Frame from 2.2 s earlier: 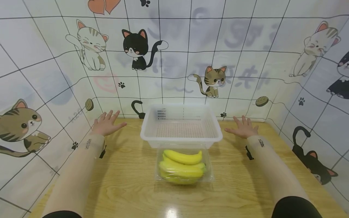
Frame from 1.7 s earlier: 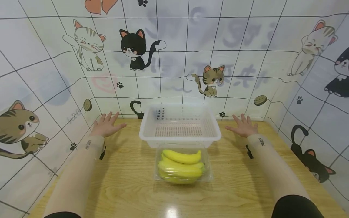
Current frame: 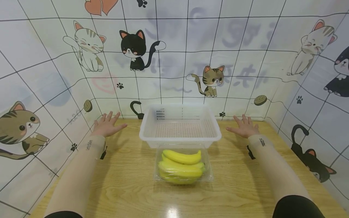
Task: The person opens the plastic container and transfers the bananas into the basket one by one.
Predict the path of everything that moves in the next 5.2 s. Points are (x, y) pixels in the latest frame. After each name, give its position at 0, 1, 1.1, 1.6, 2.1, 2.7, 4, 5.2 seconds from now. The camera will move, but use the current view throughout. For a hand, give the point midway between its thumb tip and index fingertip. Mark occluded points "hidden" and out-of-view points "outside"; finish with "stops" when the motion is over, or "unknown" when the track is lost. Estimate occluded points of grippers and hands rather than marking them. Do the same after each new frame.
right hand: (233, 122) (234, 121) (234, 121) (234, 121) (233, 121) (233, 120) (214, 132) (179, 165)

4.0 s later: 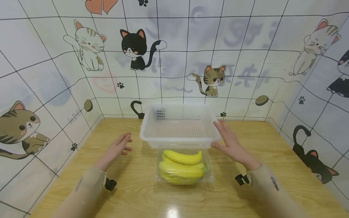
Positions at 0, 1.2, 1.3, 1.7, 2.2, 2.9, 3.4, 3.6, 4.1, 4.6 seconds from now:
left hand: (132, 135) (157, 155) (157, 155) (157, 156) (158, 158) (158, 159) stops
right hand: (215, 133) (180, 165) (177, 166) (167, 167) (165, 170) stops

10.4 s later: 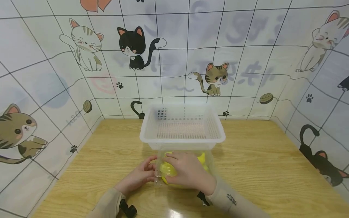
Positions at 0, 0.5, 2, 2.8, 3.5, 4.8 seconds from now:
clear plastic clamshell container: (185, 167) (186, 167) (185, 167) (185, 168) (185, 169) (185, 178)
left hand: (160, 166) (161, 166) (160, 166) (160, 165) (160, 167) (161, 175)
right hand: (166, 169) (167, 168) (184, 160) (186, 159) (186, 156) (193, 139)

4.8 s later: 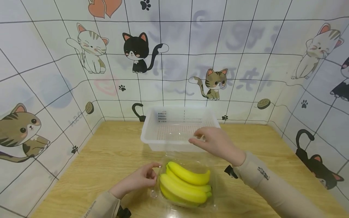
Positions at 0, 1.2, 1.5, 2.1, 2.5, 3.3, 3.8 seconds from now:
clear plastic clamshell container: (185, 178) (189, 184) (188, 184) (189, 186) (189, 188) (186, 187) (186, 184)
left hand: (161, 175) (160, 177) (159, 175) (157, 171) (156, 167) (156, 159) (158, 156)
right hand: (193, 140) (211, 137) (215, 141) (225, 155) (228, 163) (231, 173) (231, 175)

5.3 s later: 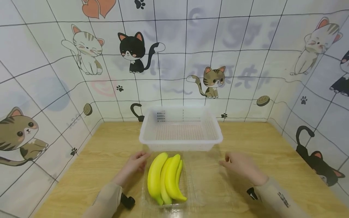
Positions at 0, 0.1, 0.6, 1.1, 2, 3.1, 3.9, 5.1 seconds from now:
right hand: (224, 164) (218, 160) (180, 168) (173, 176) (173, 178) (172, 179) (172, 178) (169, 175)

